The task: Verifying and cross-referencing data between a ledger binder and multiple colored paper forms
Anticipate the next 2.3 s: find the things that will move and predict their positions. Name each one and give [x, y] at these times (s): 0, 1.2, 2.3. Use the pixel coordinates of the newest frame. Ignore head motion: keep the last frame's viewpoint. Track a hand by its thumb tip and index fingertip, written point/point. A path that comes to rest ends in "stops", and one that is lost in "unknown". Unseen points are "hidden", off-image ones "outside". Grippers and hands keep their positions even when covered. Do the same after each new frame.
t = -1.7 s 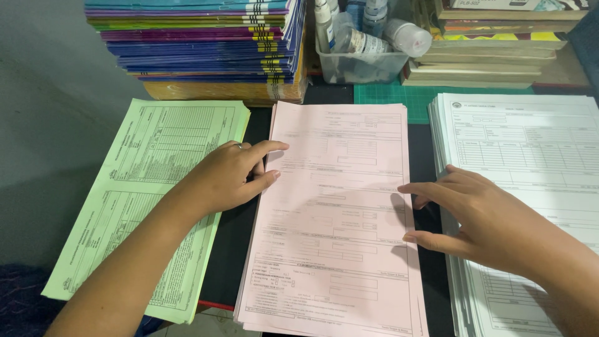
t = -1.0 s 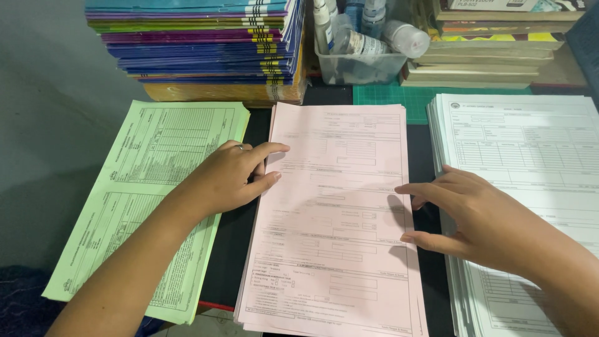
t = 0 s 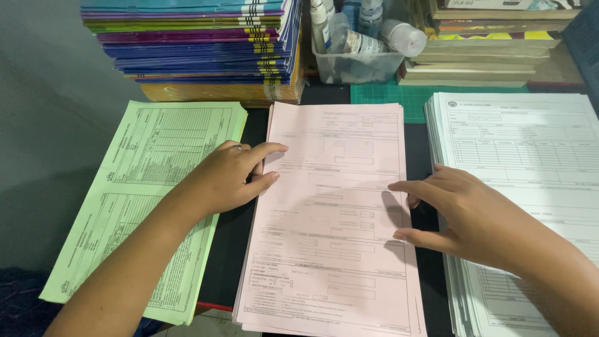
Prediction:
left hand: [275, 178]/[285, 152] [279, 193]/[285, 158] [283, 199]/[295, 163]
right hand: [402, 241]/[396, 189] [401, 254]/[396, 181] [398, 256]/[386, 184]

